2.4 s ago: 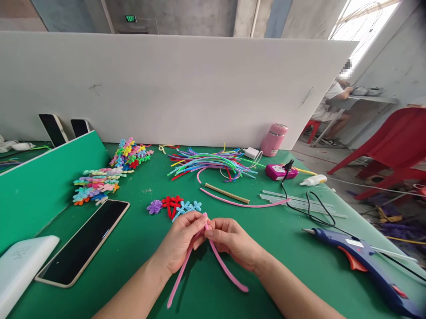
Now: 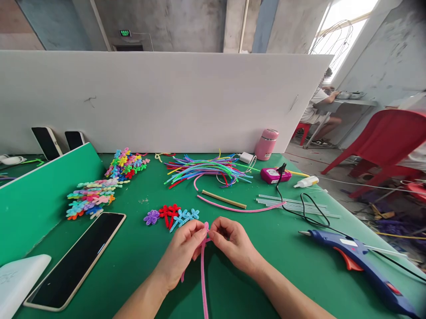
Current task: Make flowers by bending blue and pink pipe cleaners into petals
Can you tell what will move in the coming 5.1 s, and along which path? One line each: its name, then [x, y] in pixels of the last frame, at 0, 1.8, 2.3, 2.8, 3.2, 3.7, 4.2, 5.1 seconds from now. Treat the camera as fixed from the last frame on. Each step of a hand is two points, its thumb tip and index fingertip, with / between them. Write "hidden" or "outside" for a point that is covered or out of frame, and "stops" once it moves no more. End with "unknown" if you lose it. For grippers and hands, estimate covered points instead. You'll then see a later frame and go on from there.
pink pipe cleaner: [204, 242] [200, 233] [199, 235] [201, 237] [209, 245] [207, 245] [206, 247] [207, 250]
left hand: [209, 229]/[209, 238] [203, 223]/[198, 236] [203, 224]/[196, 238] [206, 224]/[200, 240] [212, 230]/[207, 247] [212, 231]/[206, 245] [210, 234]/[204, 246] [213, 236]/[205, 248]

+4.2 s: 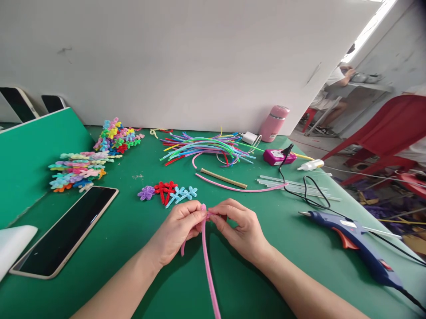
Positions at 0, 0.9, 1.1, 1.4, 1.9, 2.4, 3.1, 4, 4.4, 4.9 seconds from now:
pink pipe cleaner: [204, 223] [205, 227] [206, 229] [202, 238] [205, 236] [204, 231] [210, 229] [211, 226] [198, 200] [202, 204]
left hand: [209, 210]/[202, 222] [212, 212]/[202, 224] [212, 214]/[202, 227] [210, 218]/[197, 232] [213, 216]/[202, 233] [214, 216]/[206, 228] [216, 214]/[204, 232] [216, 214]/[210, 230] [200, 189]/[204, 196] [200, 201]/[204, 207]
right hand: [214, 216]/[207, 215] [214, 219]/[210, 217] [215, 218]/[212, 222] [215, 220]/[216, 228] [215, 215]/[215, 223] [216, 222]/[210, 222] [216, 211]/[221, 224] [213, 211]/[221, 221] [205, 190]/[210, 207] [206, 204]/[202, 220]

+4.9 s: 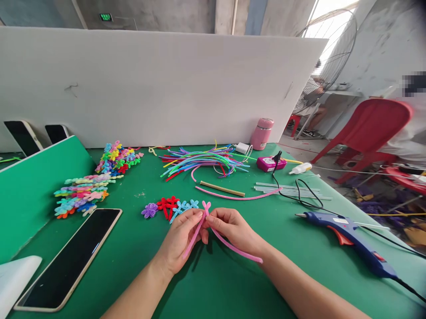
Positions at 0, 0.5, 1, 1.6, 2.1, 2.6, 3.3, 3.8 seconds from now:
pink pipe cleaner: [205, 215] [209, 216] [213, 229] [222, 214] [224, 210] [222, 212] [223, 210] [208, 218]
left hand: [203, 213]/[207, 219] [207, 218]/[203, 232] [218, 230]/[209, 245] [210, 223]/[207, 237] [200, 208]/[196, 219] [194, 205]/[191, 212] [183, 197]/[187, 210] [210, 219]/[206, 232]
right hand: [209, 215]/[206, 231] [210, 211]/[213, 221] [210, 215]/[220, 229] [219, 202]/[227, 215] [223, 198]/[230, 212] [220, 201]/[227, 213] [220, 200]/[228, 212] [215, 202]/[213, 214]

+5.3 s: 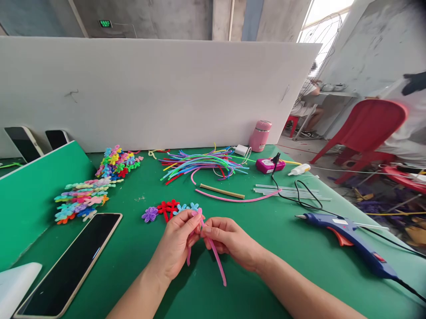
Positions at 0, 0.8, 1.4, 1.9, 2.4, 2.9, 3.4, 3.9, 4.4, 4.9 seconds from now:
pink pipe cleaner: [202, 225] [212, 236] [205, 228] [206, 233] [206, 222] [209, 232] [201, 229] [194, 238] [194, 239] [198, 230]
left hand: [202, 214]/[200, 223] [217, 228]/[210, 240] [206, 218]/[203, 230] [207, 216]/[208, 224] [206, 216]/[201, 231] [204, 217]/[199, 234] [203, 212]/[199, 227] [201, 221]/[195, 234] [199, 225]/[197, 238] [198, 224]/[195, 241]
right hand: [203, 228]/[207, 240] [207, 225]/[212, 230] [209, 217]/[211, 228] [203, 222]/[210, 240] [207, 219]/[215, 231] [209, 217]/[215, 229] [205, 223]/[205, 221] [204, 232]/[201, 231] [204, 231]/[203, 233] [209, 217]/[203, 222]

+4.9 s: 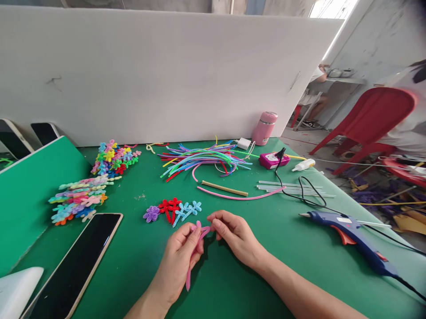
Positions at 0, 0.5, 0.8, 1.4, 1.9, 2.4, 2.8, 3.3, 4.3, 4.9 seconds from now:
pink pipe cleaner: [202, 233] [208, 242] [205, 244] [200, 246] [199, 247] [202, 233] [202, 235] [201, 234] [220, 252] [201, 248]
left hand: [202, 228]/[200, 245] [210, 232]/[206, 249] [206, 231]/[204, 250] [202, 229]/[201, 244] [203, 229]/[202, 249] [205, 230]/[200, 250] [202, 229]/[200, 247] [204, 231]/[199, 250] [206, 260]/[219, 266] [207, 234]/[204, 250]
right hand: [213, 221]/[207, 224] [209, 231]/[216, 239] [209, 227]/[212, 236] [208, 241]/[200, 234] [208, 239]/[202, 236] [209, 237]/[204, 237] [213, 233]/[205, 223] [208, 239]/[205, 236] [220, 255]/[223, 253] [210, 242]/[206, 243]

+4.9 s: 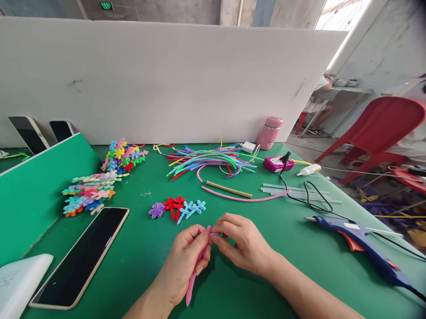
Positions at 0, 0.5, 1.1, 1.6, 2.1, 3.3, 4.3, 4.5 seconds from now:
pink pipe cleaner: [206, 243] [212, 234] [206, 243] [211, 242] [209, 236] [215, 253] [216, 255] [215, 250]
left hand: [212, 229]/[208, 245] [215, 238]/[213, 259] [210, 229]/[211, 249] [213, 230]/[216, 237] [208, 226]/[212, 225] [214, 234]/[203, 253] [214, 234]/[207, 252] [211, 231]/[205, 246]
right hand: [214, 238]/[211, 239] [218, 238]/[224, 247] [214, 222]/[221, 237] [217, 219]/[222, 233] [209, 235]/[215, 245] [214, 252]/[224, 256] [212, 253]/[222, 257] [213, 243]/[221, 250]

